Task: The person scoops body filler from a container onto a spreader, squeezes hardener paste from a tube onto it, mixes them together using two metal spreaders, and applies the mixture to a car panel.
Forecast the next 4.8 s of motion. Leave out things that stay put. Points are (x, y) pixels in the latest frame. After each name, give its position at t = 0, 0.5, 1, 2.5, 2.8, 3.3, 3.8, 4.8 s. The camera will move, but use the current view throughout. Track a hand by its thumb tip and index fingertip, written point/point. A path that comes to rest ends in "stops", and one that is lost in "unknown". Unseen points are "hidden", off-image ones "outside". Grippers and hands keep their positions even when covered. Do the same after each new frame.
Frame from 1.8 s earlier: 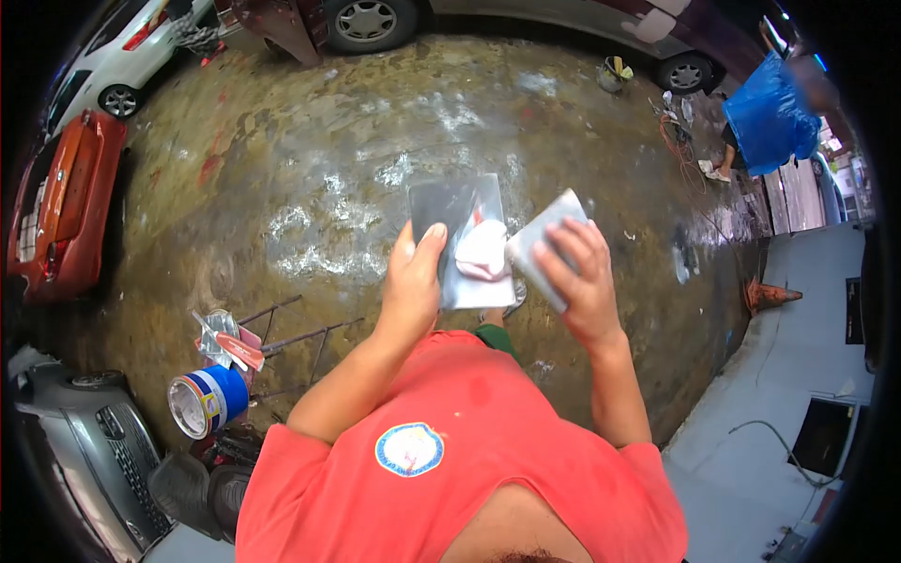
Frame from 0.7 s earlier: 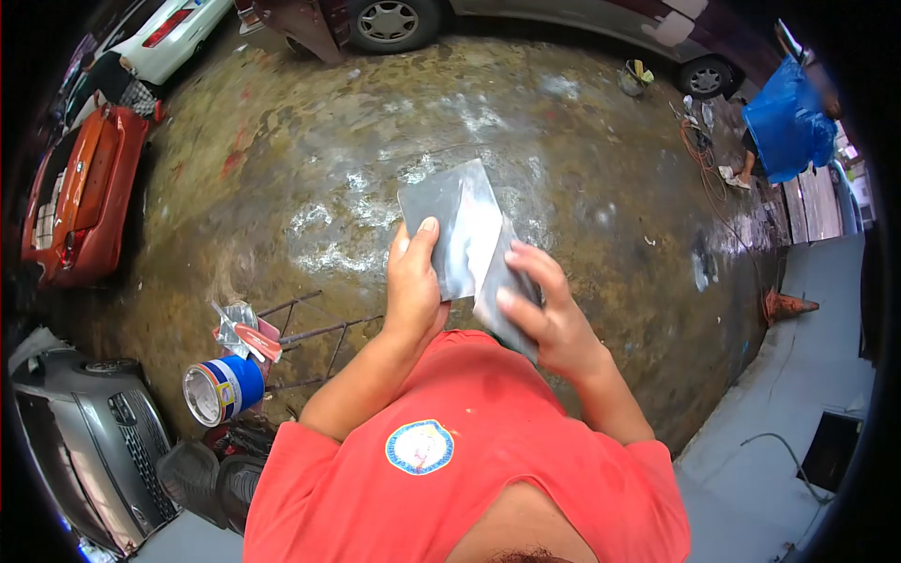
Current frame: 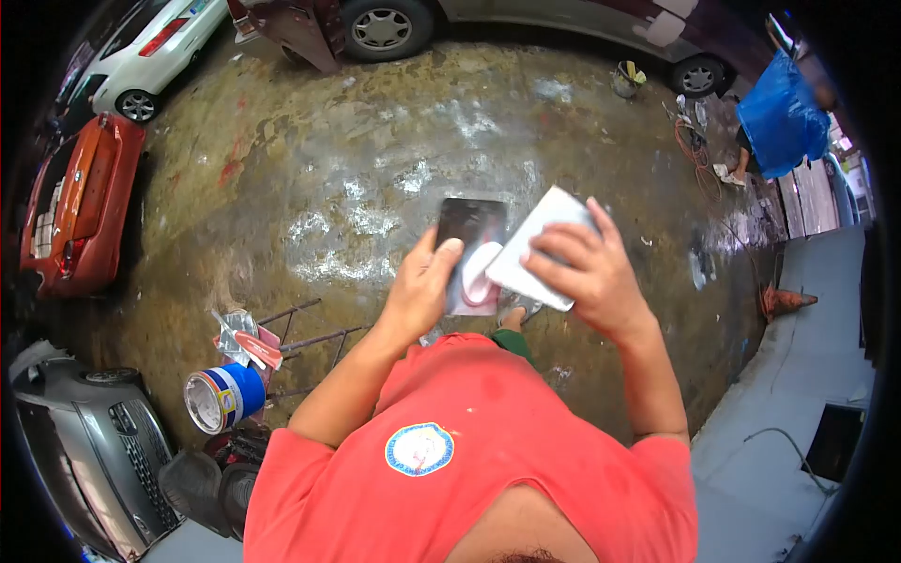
dark metal spreader with pink filler: (472, 256) (469, 197) (475, 247) (481, 238) (468, 227) (489, 222) (479, 221) (495, 217)
light silver metal spreader: (545, 249) (517, 291) (572, 241) (545, 260) (567, 243) (516, 268) (519, 282) (520, 263)
left hand: (458, 241)/(468, 228) (456, 203)/(458, 194) (453, 232)/(460, 219) (459, 222)/(470, 212) (453, 211)/(466, 200) (478, 214)/(482, 194) (460, 211)/(473, 201) (481, 210)/(484, 189)
right hand: (545, 279)/(524, 261) (527, 320)/(506, 306) (560, 277)/(540, 255) (552, 279)/(535, 253) (564, 275)/(543, 253) (523, 303)/(503, 285) (522, 313)/(512, 289) (523, 297)/(505, 278)

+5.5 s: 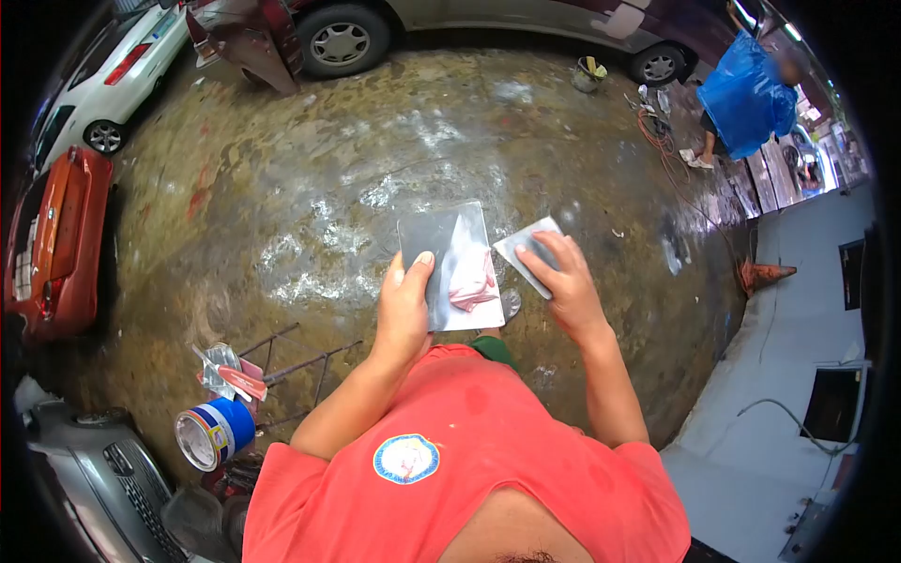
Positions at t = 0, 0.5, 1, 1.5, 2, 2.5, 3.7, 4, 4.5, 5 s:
dark metal spreader with pink filler: (449, 267) (473, 277) (435, 220) (441, 270) (455, 262) (431, 223) (450, 253) (444, 243) (429, 276) (446, 260)
light silver metal spreader: (535, 256) (538, 262) (503, 315) (501, 288) (500, 268) (498, 314) (481, 315) (509, 325) (498, 296) (490, 284)
left hand: (427, 253)/(437, 238) (457, 260)/(467, 244) (424, 224)/(425, 208) (422, 260)/(430, 244) (448, 258)/(454, 235) (418, 222)/(427, 210) (435, 253)/(435, 234) (427, 237)/(436, 223) (413, 267)/(420, 248) (435, 267)/(443, 245)
right hand: (533, 284)/(513, 262) (539, 293)/(520, 275) (504, 349)/(489, 331) (516, 312)/(497, 294) (509, 301)/(489, 282) (494, 347)/(478, 336) (490, 346)/(467, 332) (499, 363)/(487, 345) (519, 320)/(498, 300) (499, 318)/(476, 301)

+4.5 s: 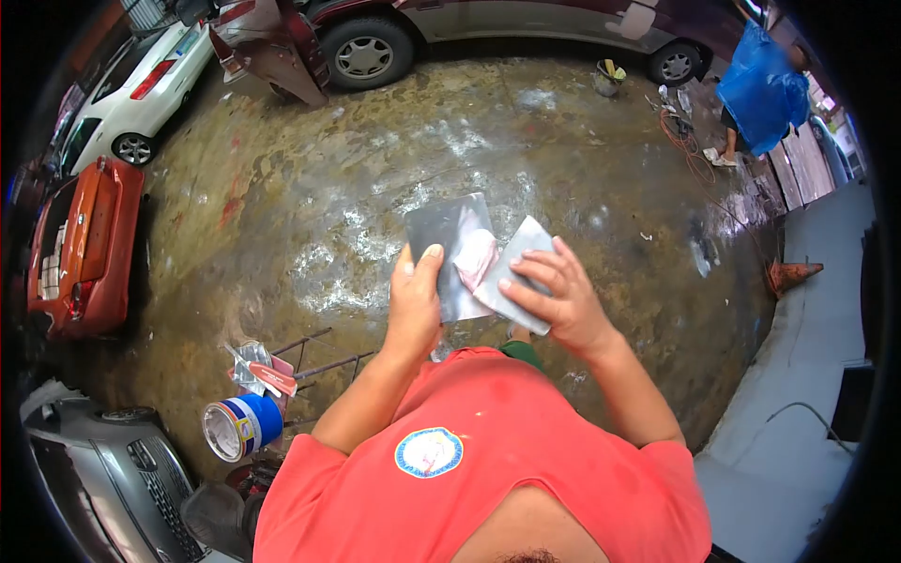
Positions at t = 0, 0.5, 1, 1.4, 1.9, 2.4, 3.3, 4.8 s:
dark metal spreader with pink filler: (453, 258) (469, 242) (453, 224) (444, 247) (460, 243) (430, 221) (477, 274) (418, 256)
light silver metal spreader: (520, 276) (510, 263) (507, 290) (501, 258) (502, 242) (498, 286) (523, 241) (528, 268)
left hand: (438, 249)/(445, 233) (458, 247)/(466, 229) (429, 224)/(437, 210) (426, 238)/(433, 221) (450, 242)/(461, 224) (413, 216)/(417, 206) (455, 253)/(465, 232) (386, 237)/(411, 231)
right hand: (540, 300)/(519, 279) (520, 296)/(497, 279) (505, 331)/(482, 306) (524, 283)/(498, 267) (516, 273)/(492, 258) (499, 323)/(478, 306) (531, 271)/(510, 255) (533, 283)/(535, 264)

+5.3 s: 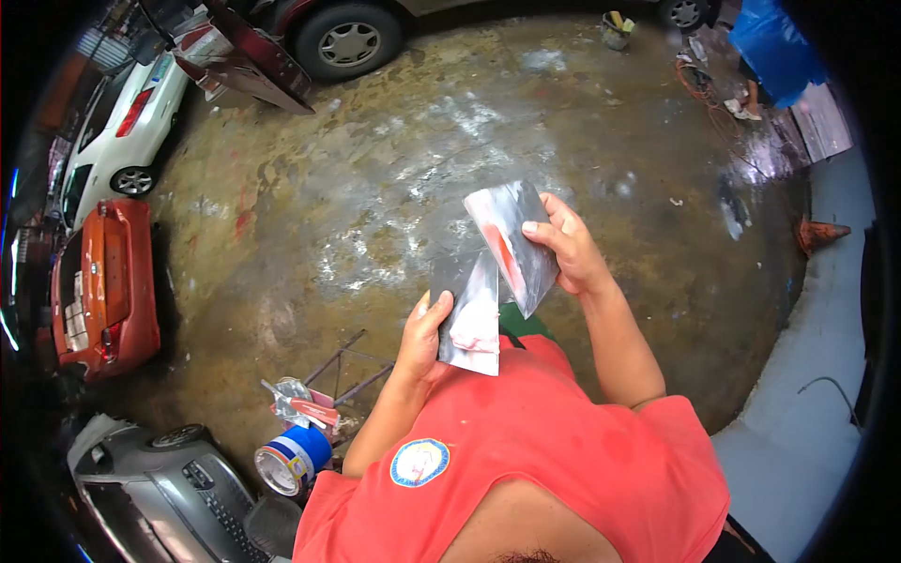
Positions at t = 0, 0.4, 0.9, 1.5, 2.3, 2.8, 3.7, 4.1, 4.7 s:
dark metal spreader with pink filler: (466, 311) (474, 211) (548, 129) (585, 75) (584, 73) (596, 51) (563, 53) (566, 54) (553, 70)
light silver metal spreader: (512, 242) (494, 126) (603, 182) (634, 91) (620, 89) (571, 113) (607, 76) (570, 75) (600, 103)
left hand: (445, 289)/(462, 282) (455, 183)/(472, 188) (541, 108)/(548, 116) (572, 54)/(581, 64) (586, 55)/(594, 72) (591, 39)/(595, 44) (553, 35)/(563, 45) (563, 41)/(571, 48) (546, 51)/(556, 59)
right hand: (527, 224)/(519, 203) (509, 107)/(500, 97) (617, 181)/(615, 166) (620, 109)/(641, 85) (618, 109)/(607, 84) (567, 138)/(564, 111) (598, 97)/(587, 74) (567, 92)/(557, 76) (604, 130)/(598, 90)

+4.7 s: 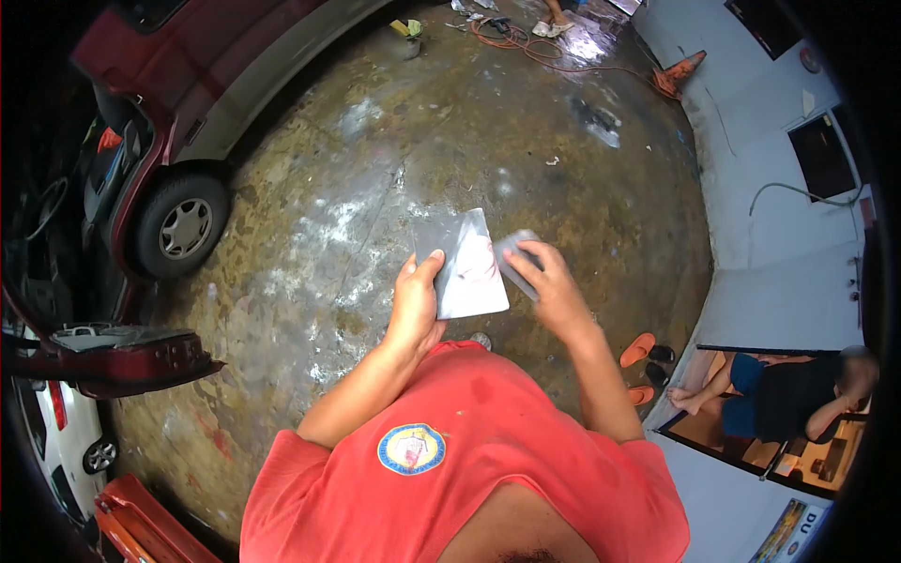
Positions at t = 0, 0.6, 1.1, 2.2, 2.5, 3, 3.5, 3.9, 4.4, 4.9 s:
dark metal spreader with pink filler: (459, 265) (473, 270) (403, 204) (299, 161) (322, 64) (335, 18) outside outside outside outside
light silver metal spreader: (520, 263) (535, 250) (472, 282) hidden hidden (403, 52) (493, 114) (496, 92) (499, 70) (501, 51)
left hand: (440, 248)/(448, 238) (457, 253)/(465, 237) (392, 215)/(394, 195) (262, 153)/(291, 145) (286, 59)/(311, 59) (306, 14)/(325, 16) outside outside outside outside
right hand: (534, 286)/(515, 257) (538, 286)/(517, 269) (484, 319)/(458, 298) (495, 366)/(497, 366) (485, 231)/(487, 232) (408, 52)/(410, 54) (486, 109)/(489, 112) (438, 114)/(444, 120) (509, 41)/(510, 48) (495, 48)/(498, 55)

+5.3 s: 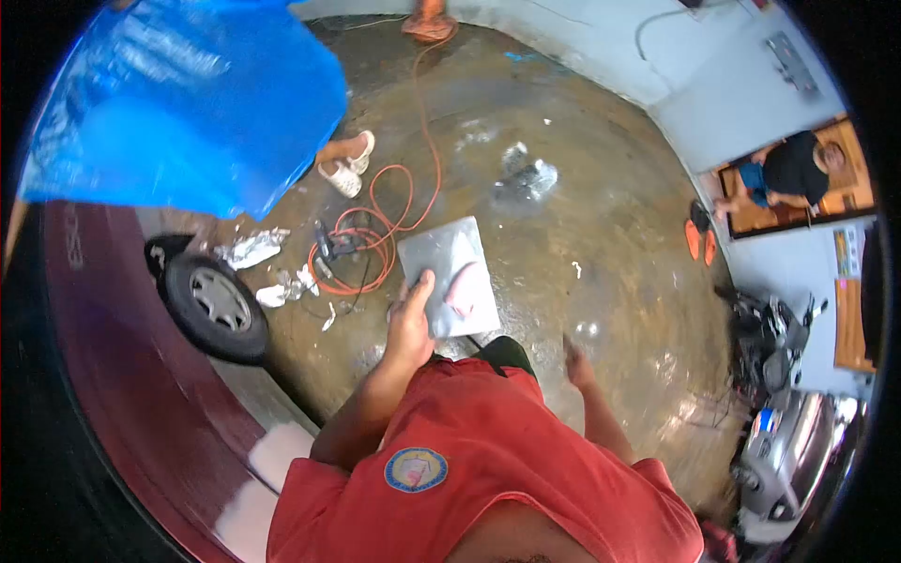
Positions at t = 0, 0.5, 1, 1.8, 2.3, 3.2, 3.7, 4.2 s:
dark metal spreader with pink filler: (449, 277) (586, 141) (620, 111) (512, 176) (461, 306) (348, 422) (438, 393) (413, 338)
light silver metal spreader: (569, 352) (657, 257) (644, 257) (547, 321) (487, 434) (413, 511) (371, 497) (301, 520)
left hand: (423, 273)/(433, 257) (571, 149)/(563, 124) (592, 110)/(589, 99) (500, 146)/(519, 151) (462, 258)/(488, 290) (339, 386)/(380, 407) (460, 360)/(466, 381) (432, 302)/(435, 313)
right hand: (571, 360)/(573, 346) (639, 287)/(638, 251) (634, 286)/(647, 249) (545, 342)/(559, 324) (485, 463)/(506, 439) (398, 525)/(423, 514) (361, 509)/(379, 502) (293, 524)/(289, 510)

